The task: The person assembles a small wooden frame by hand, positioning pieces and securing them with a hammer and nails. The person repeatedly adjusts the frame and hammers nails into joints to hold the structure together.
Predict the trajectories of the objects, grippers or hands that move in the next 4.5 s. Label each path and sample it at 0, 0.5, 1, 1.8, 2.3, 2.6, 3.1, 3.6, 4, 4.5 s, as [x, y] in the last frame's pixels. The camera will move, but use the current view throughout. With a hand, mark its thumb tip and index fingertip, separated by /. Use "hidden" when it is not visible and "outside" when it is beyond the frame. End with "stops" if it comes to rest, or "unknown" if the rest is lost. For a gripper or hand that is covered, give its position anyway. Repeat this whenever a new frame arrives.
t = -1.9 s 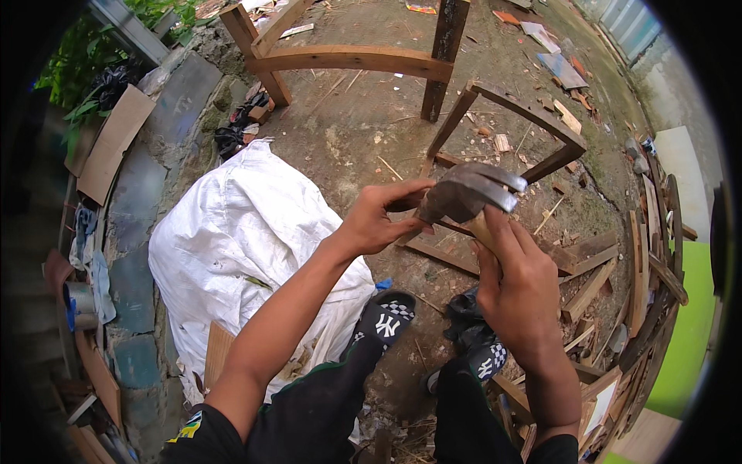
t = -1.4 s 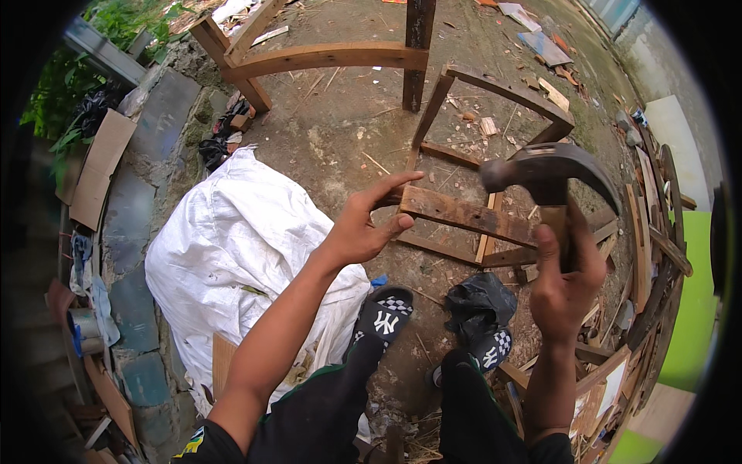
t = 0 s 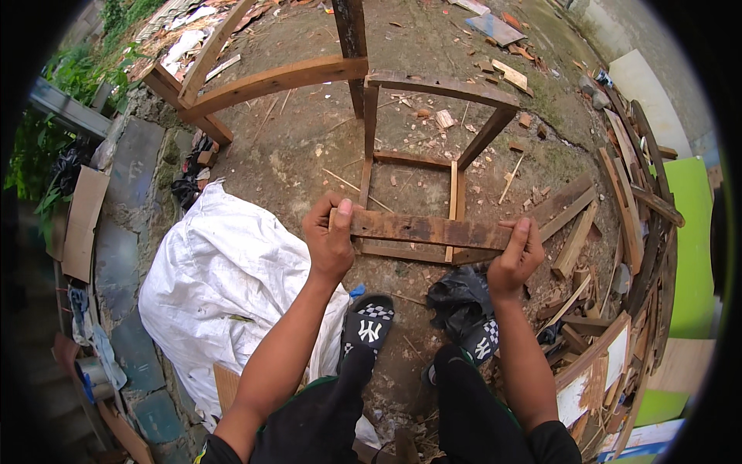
small wooden box frame: [427, 180] [427, 176] [436, 172] [438, 193] [428, 227] [400, 265] [396, 336] [426, 290] [385, 300] [369, 298]
left hand: [345, 201]/[352, 217] [341, 200]/[353, 215] [337, 207]/[348, 213] [415, 232]/[407, 185] [394, 223]/[392, 188] [362, 224]/[351, 181] [250, 305]/[233, 237] [267, 324]/[252, 286] [301, 320]/[295, 309] [290, 342]/[297, 321]
right hand: [526, 220]/[504, 225] [521, 227]/[504, 233] [504, 232]/[495, 237] [622, 358]/[606, 330] [623, 349]/[605, 334] [650, 327]/[633, 309] [578, 262]/[572, 256] [543, 265]/[549, 247] [487, 302]/[503, 284] [463, 311]/[480, 292]

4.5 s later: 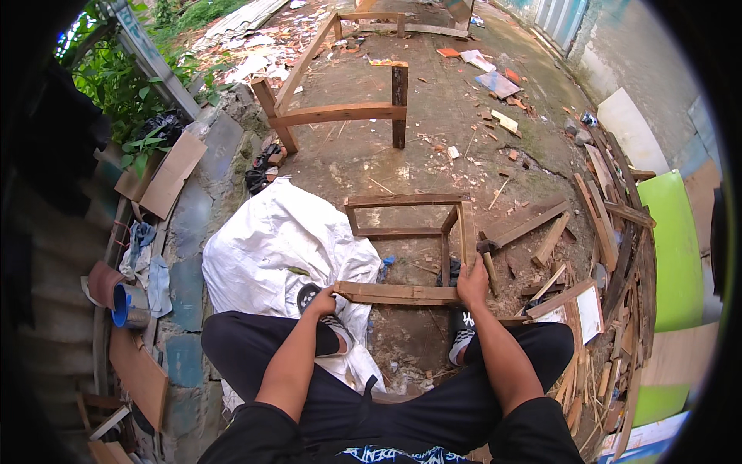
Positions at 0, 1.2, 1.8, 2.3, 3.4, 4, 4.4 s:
claw hammer with wooden handle: [488, 260] [488, 267] [521, 245] [498, 202] [508, 184] [511, 268] hidden
left hand: [338, 298]/[345, 283] [433, 240]/[426, 214] [427, 234]/[414, 207] [427, 237]/[417, 207] [425, 241]/[416, 207] [423, 232]/[411, 208] [380, 187]/[369, 160]
right hand: [468, 263]/[479, 254] [485, 288]/[495, 285] [513, 260]/[510, 269] [498, 226]/[507, 199] [494, 216]/[500, 190] [509, 272]/[511, 275] [470, 207]/[473, 200]

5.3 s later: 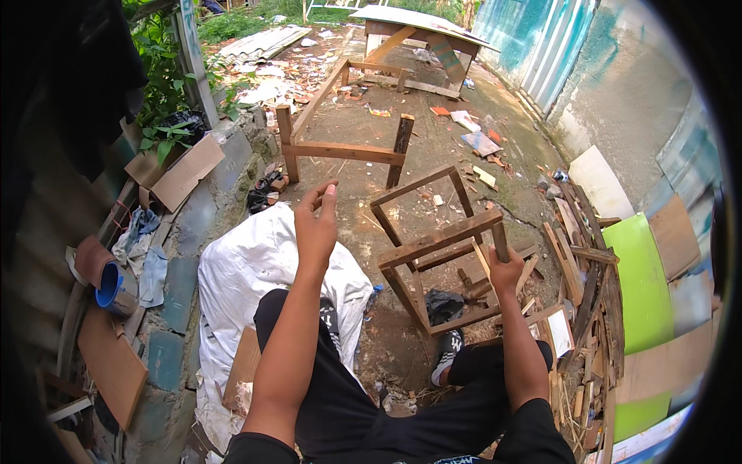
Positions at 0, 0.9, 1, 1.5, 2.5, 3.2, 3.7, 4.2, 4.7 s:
small wooden box frame: [441, 249] [466, 241] [458, 237] [455, 214] [477, 215] [474, 219] [468, 228] [449, 240] [427, 268]
left hand: [332, 188]/[334, 185] [412, 180]/[406, 196] [415, 181]/[407, 197] [420, 191]/[408, 204] [419, 196]/[433, 210] [419, 191]/[435, 209] [422, 193]/[430, 208] [408, 210]/[414, 225] [388, 246]/[394, 259]
right hand: [489, 247]/[494, 254] [529, 231]/[527, 231] [540, 232]/[531, 229] [531, 231]/[506, 229] [545, 255]/[532, 253] [543, 256]/[531, 254] [538, 258]/[526, 255] [516, 252]/[502, 253] [471, 280]/[470, 281]

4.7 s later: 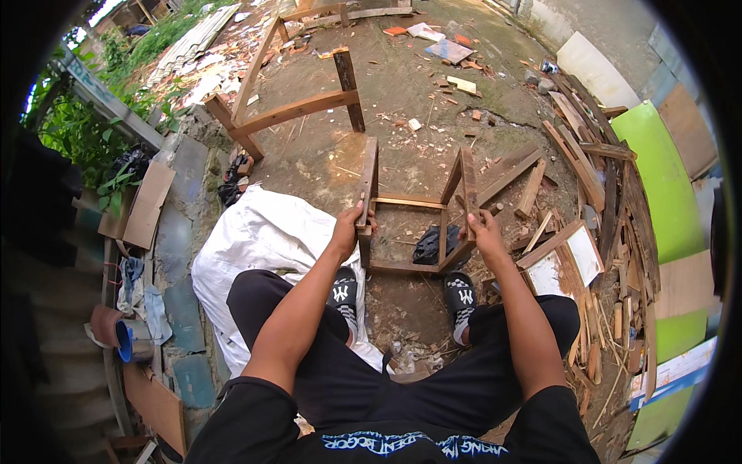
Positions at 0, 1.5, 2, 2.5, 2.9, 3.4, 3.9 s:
left hand: [359, 200]/[372, 212] [370, 220]/[377, 232] [358, 208]/[360, 217] [364, 216]/[364, 221] [372, 233]/[365, 239] [371, 237]/[364, 239] [372, 245]/[367, 245]

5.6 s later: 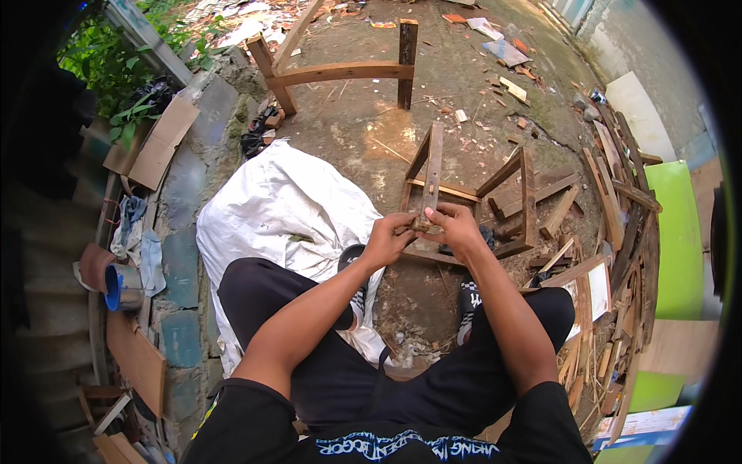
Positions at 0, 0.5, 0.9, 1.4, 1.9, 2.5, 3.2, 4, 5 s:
claw hammer with wooden handle: [499, 212] [499, 212] [499, 212] [499, 212] [499, 212] [499, 212] [499, 212] [507, 234] [644, 246]
left hand: [416, 233]/[416, 215] [424, 235]/[415, 219] [415, 232]/[408, 219] [415, 232]/[405, 220] [415, 232]/[404, 220] [420, 183]/[423, 200] [420, 181]/[423, 195] [410, 186]/[410, 197] [430, 182]/[428, 188]
right hand: [424, 209]/[421, 213] [419, 210]/[419, 214] [415, 210]/[414, 214] [413, 212]/[411, 215] [413, 212]/[412, 214] [416, 214]/[416, 212] [573, 174]/[560, 182] [511, 241]/[512, 236] [612, 251]/[618, 233]

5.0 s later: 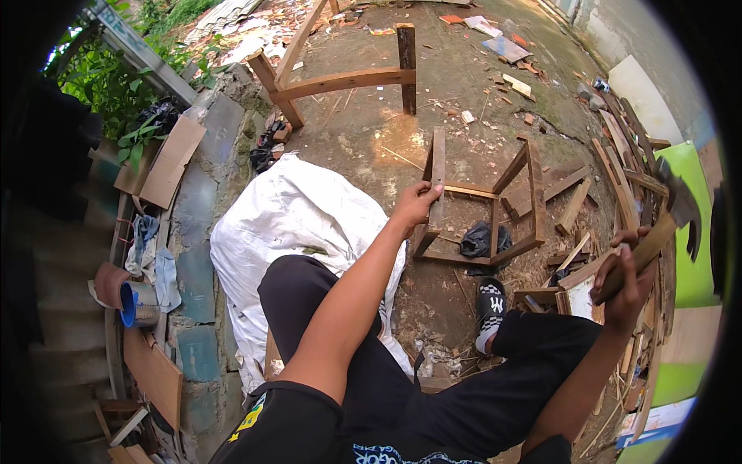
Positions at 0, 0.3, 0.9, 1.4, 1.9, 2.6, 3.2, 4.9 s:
claw hammer with wooden handle: [661, 232] [531, 269] [473, 231] [464, 226] [460, 233] [460, 219] [481, 207] [553, 225]
left hand: [442, 186]/[441, 192] [446, 185]/[442, 192] [449, 189]/[445, 197] [448, 189]/[445, 194] [442, 188]/[438, 195] [435, 187]/[434, 196] [435, 185]/[434, 192] [427, 179]/[441, 200]
right hand: [629, 243]/[634, 224] [518, 272]/[521, 258] [471, 245]/[471, 228] [463, 237]/[464, 230] [454, 245]/[455, 238] [458, 232]/[458, 212] [471, 219]/[470, 206] [552, 216]/[538, 229]

